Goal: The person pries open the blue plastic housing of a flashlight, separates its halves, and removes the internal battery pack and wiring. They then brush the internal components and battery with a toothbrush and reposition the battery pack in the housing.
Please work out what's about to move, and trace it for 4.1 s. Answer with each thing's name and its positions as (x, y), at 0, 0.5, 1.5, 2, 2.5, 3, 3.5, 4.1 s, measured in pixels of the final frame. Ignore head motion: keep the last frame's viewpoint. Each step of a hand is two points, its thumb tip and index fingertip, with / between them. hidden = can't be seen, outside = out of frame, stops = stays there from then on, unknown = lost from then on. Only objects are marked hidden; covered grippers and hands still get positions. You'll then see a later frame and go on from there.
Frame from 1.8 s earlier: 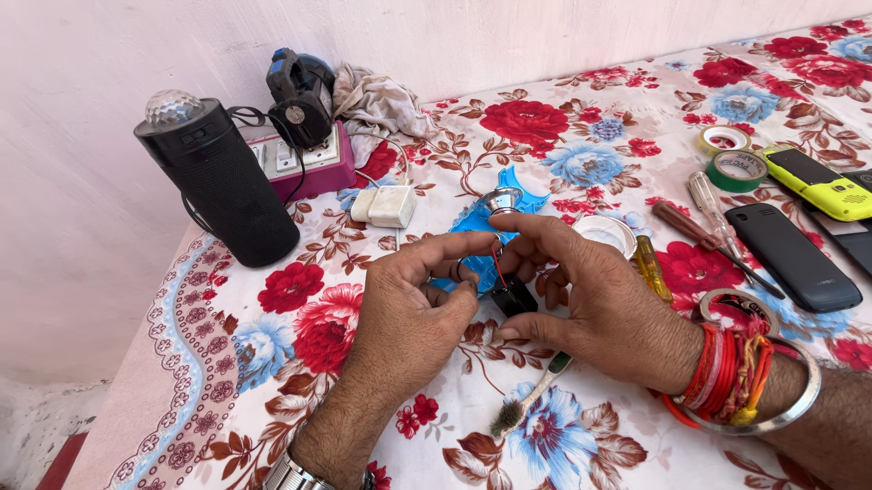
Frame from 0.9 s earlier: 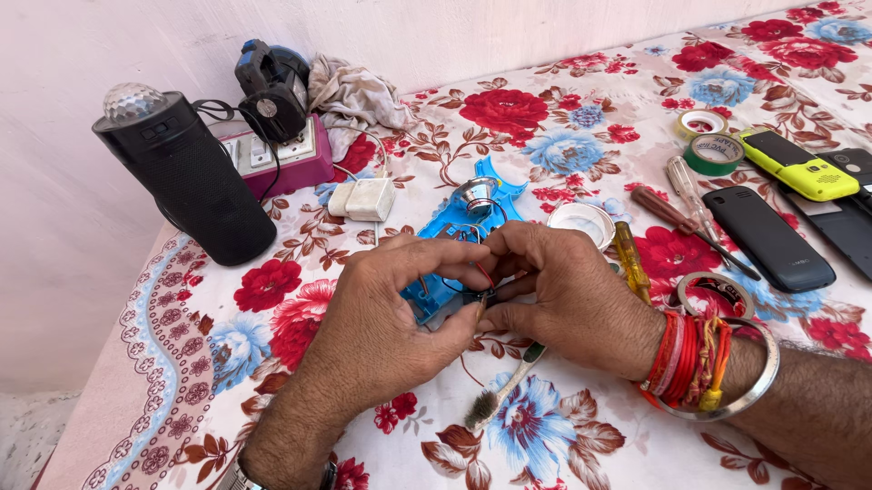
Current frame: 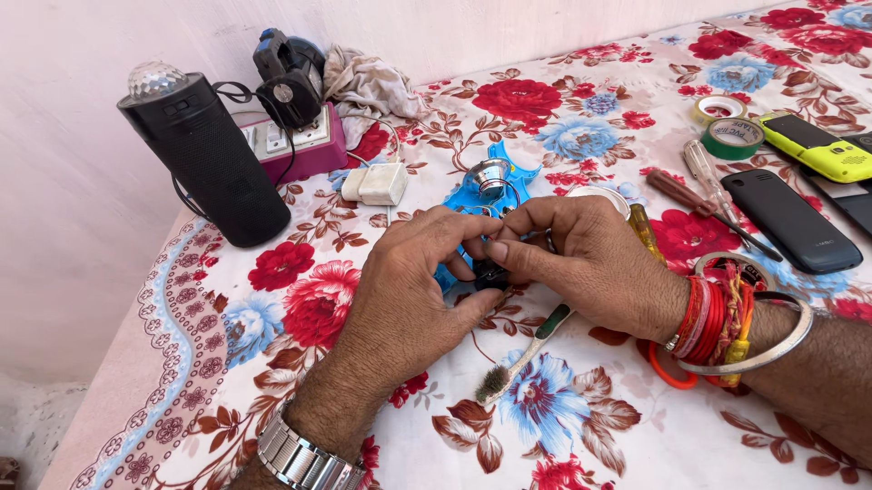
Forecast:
green and white toothbrush: (548, 328) (548, 328) (548, 328) (588, 221) (568, 226) (578, 234) (583, 215) (589, 231)
left hand: (499, 305)/(501, 234) (502, 295)/(487, 224) (498, 307)/(479, 262) (505, 297)/(486, 258) (502, 295)/(484, 249) (506, 297)/(484, 254) (503, 296)/(482, 253) (508, 298)/(489, 258)
right hand: (502, 253)/(499, 256) (506, 253)/(507, 258) (536, 305)/(539, 283) (577, 239)/(561, 208) (559, 242)/(545, 207) (570, 251)/(534, 231) (559, 236)/(531, 206) (572, 259)/(536, 227)

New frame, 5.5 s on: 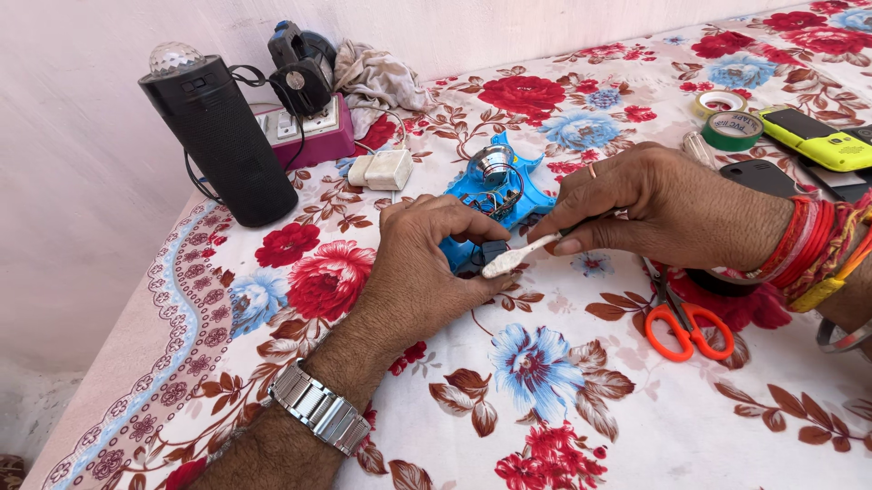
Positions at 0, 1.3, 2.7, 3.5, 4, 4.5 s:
small black battery pack: (493, 255) (489, 242) (488, 236) (491, 227) (498, 228) (498, 230)
green and white toothbrush: (572, 230) (576, 204) (553, 199) (509, 205) (484, 209) (519, 211)
left hand: (512, 288)/(500, 248) (508, 264)/(490, 225) (514, 264)/(490, 210) (511, 259)/(474, 213) (512, 257)/(473, 215) (512, 259)/(480, 213)
right hand: (570, 259)/(528, 240) (563, 234)/(535, 212) (542, 229)/(526, 204) (543, 218)/(553, 217) (563, 216)/(592, 220) (541, 227)/(531, 226)

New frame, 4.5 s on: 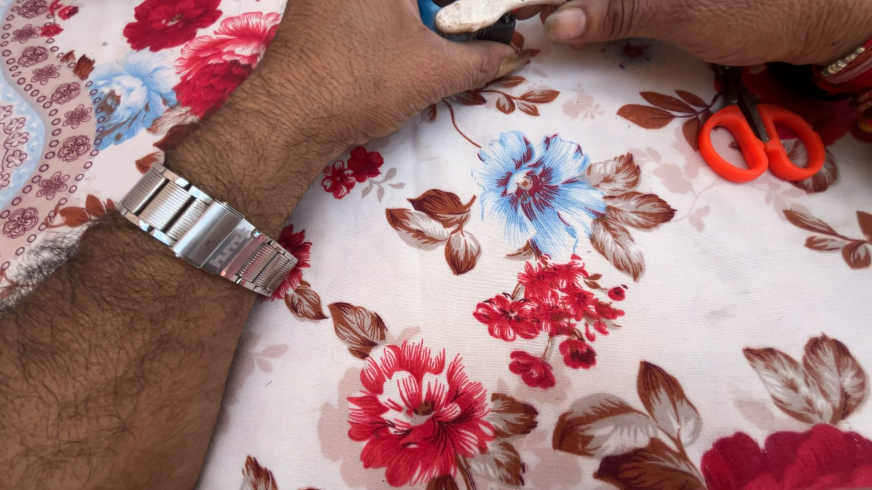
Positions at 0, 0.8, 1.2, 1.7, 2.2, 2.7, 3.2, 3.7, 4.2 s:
small black battery pack: (493, 29) (499, 49) (499, 47) (496, 45) (495, 49) (484, 56) (485, 66) (486, 63) (470, 63)
green and white toothbrush: (525, 3) outside outside outside outside outside outside outside outside
left hand: (509, 72)/(470, 1) (517, 84)/(508, 17) (522, 83)/(508, 15) (518, 92)/(507, 18) (515, 87)/outside (506, 100)/outside (494, 110)/outside (498, 114)/outside (489, 121)/(497, 2)
right hand: (553, 24)/(537, 30) (603, 37)/(567, 2) (602, 33)/outside (611, 13)/outside outside (600, 45)/(555, 14) outside (596, 48)/(544, 17) outside

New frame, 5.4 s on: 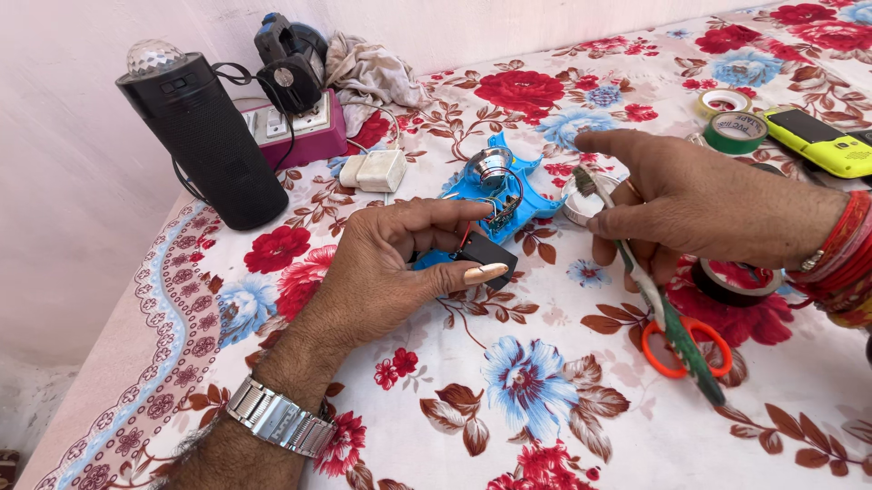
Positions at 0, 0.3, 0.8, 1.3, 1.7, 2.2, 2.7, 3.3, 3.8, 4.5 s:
small black battery pack: (488, 259) (496, 259) (504, 255) (517, 256) (511, 267) (511, 268) (515, 263) (504, 266) (497, 269) (510, 256)
green and white toothbrush: (646, 283) (629, 360) stops
left hand: (480, 277)/(484, 213) (487, 281)/(487, 236) (504, 280)/(498, 224) (481, 281)/(499, 230) (467, 261)/(473, 244) (469, 261)/(471, 248) (498, 266)/(491, 259) (498, 303)/(491, 256) (505, 300)/(482, 272) (503, 292)/(462, 258)
right hand: (589, 223)/(583, 150) (570, 231)/(591, 190) (504, 305)/(500, 205) (507, 300)/(505, 229) (498, 316)/(496, 243) (498, 309)/(499, 245) (508, 304)/(502, 245) (517, 305)/(494, 242) (537, 294)/(490, 246) (526, 247)/(511, 242)

